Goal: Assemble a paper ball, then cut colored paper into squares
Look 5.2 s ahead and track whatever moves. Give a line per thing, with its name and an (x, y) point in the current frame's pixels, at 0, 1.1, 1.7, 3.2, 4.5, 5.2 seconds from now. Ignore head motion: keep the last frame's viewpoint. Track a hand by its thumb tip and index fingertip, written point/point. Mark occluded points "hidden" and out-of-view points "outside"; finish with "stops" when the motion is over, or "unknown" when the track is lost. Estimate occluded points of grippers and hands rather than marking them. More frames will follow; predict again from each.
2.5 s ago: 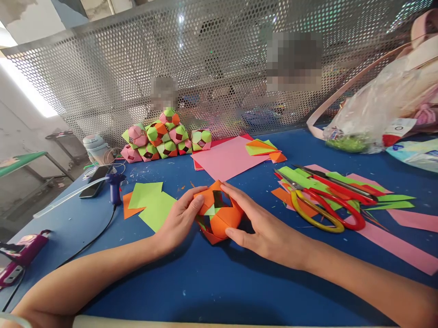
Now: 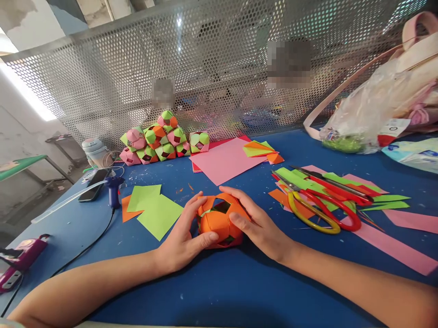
orange and red paper ball: (222, 220) (216, 219) (214, 221) (214, 217) (211, 216) (211, 214)
left hand: (214, 235)/(208, 199) (206, 233)/(204, 196) (208, 235)/(206, 201) (203, 268)/(196, 193) (199, 236)/(200, 194) (203, 226)/(204, 191)
right hand: (229, 214)/(222, 190) (226, 224)/(219, 189) (226, 230)/(219, 192) (242, 257)/(229, 192) (235, 224)/(224, 188) (226, 214)/(217, 187)

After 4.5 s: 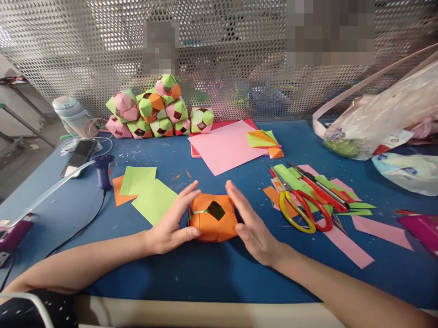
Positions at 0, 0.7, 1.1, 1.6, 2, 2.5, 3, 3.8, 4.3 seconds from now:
orange and red paper ball: (214, 218) (213, 214) (209, 198) (204, 203) (205, 203) (206, 193) (205, 193) (201, 188) (199, 182)
left hand: (200, 237)/(203, 194) (206, 230)/(207, 189) (203, 201)/(196, 177) (197, 198)/(201, 180) (190, 195)/(195, 175) (190, 183)/(195, 169) (192, 179)/(194, 168) (189, 175)/(189, 164) (184, 169)/(185, 157)
right hand: (235, 227)/(229, 189) (228, 216)/(220, 185) (237, 168)/(221, 169) (213, 210)/(210, 178) (218, 211)/(214, 177) (220, 190)/(216, 165) (219, 180)/(212, 166) (214, 175)/(210, 160) (213, 177)/(214, 157)

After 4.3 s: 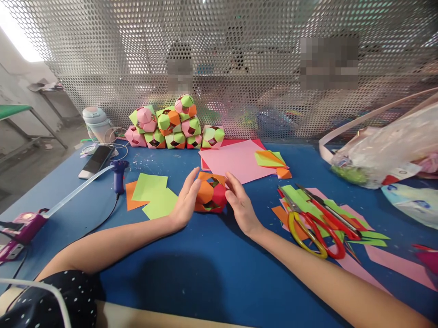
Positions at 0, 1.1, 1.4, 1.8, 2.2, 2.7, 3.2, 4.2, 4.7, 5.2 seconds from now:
orange and red paper ball: (211, 193) (211, 192) (208, 193) (210, 193) (213, 192) (209, 192) (205, 192) (207, 203) (210, 200) (212, 199)
left hand: (198, 179)/(198, 169) (202, 184)/(205, 172) (197, 185)/(200, 172) (197, 181)/(202, 169) (200, 177)/(203, 178) (197, 176)/(199, 177) (193, 170)/(202, 176) (196, 178)/(208, 189) (196, 179)/(218, 187) (206, 188)/(201, 176)
right hand: (226, 190)/(226, 171) (215, 201)/(217, 173) (214, 207)/(218, 175) (219, 193)/(216, 173) (232, 172)/(213, 179) (219, 184)/(216, 173) (226, 184)/(221, 167) (206, 234)/(218, 187) (223, 212)/(220, 179) (232, 182)/(216, 177)

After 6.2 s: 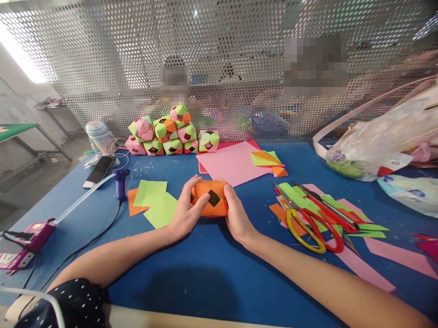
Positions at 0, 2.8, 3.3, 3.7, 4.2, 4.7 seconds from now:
orange and red paper ball: (211, 199) (206, 126) stops
left hand: (207, 194)/(202, 179) (225, 252)/(228, 231) (225, 252)/(228, 232) (223, 241)/(227, 235) (224, 252)/(224, 246) (223, 248)/(222, 245)

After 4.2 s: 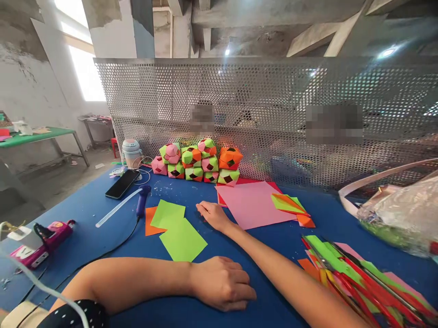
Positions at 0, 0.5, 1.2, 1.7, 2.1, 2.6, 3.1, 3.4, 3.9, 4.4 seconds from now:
green paper square: (183, 241) (183, 241) (180, 241) (212, 234) (236, 228) (221, 227) stops
green paper square: (168, 215) (168, 215) (168, 215) (168, 215) (169, 217) (189, 221) (230, 212) (239, 243) (235, 243) (234, 242)
orange paper square: (152, 223) (152, 223) (152, 223) (152, 223) (152, 223) (152, 223) (152, 223) (165, 222) (165, 222) (179, 219)
left hand: (248, 303)/(248, 296) (246, 298)/(244, 294) (249, 305)/(243, 298) (220, 227)/(221, 224) (171, 217)/(174, 203) (195, 216)/(196, 213) (188, 202)/(187, 200) (177, 219)/(175, 207) (172, 220)/(174, 207) (182, 209)/(180, 206)

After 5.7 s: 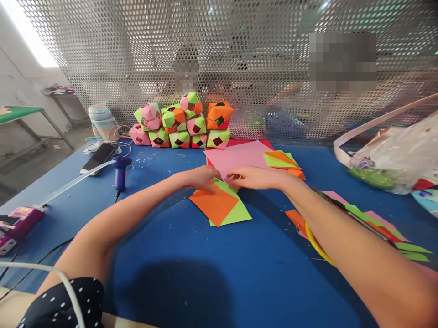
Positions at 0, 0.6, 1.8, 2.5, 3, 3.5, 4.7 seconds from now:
green paper square: (225, 189) (220, 186) (221, 190) (217, 178) (219, 164) (201, 151) (220, 182)
green paper square: (235, 210) (229, 213) (227, 219) (227, 213) (231, 201) hidden (221, 184)
orange paper square: (214, 204) (212, 205) (211, 209) (212, 201) (221, 185) (210, 170) (228, 177)
left hand: (217, 196)/(221, 182) (215, 196)/(219, 183) (219, 203)/(226, 183) (214, 189)/(210, 176) (212, 173)/(212, 173) (200, 164)/(200, 164) (210, 186)/(209, 178)
right hand: (230, 184)/(227, 185) (223, 193)/(218, 182) (226, 180)/(224, 177) (220, 201)/(212, 179) (223, 187)/(221, 175) unknown

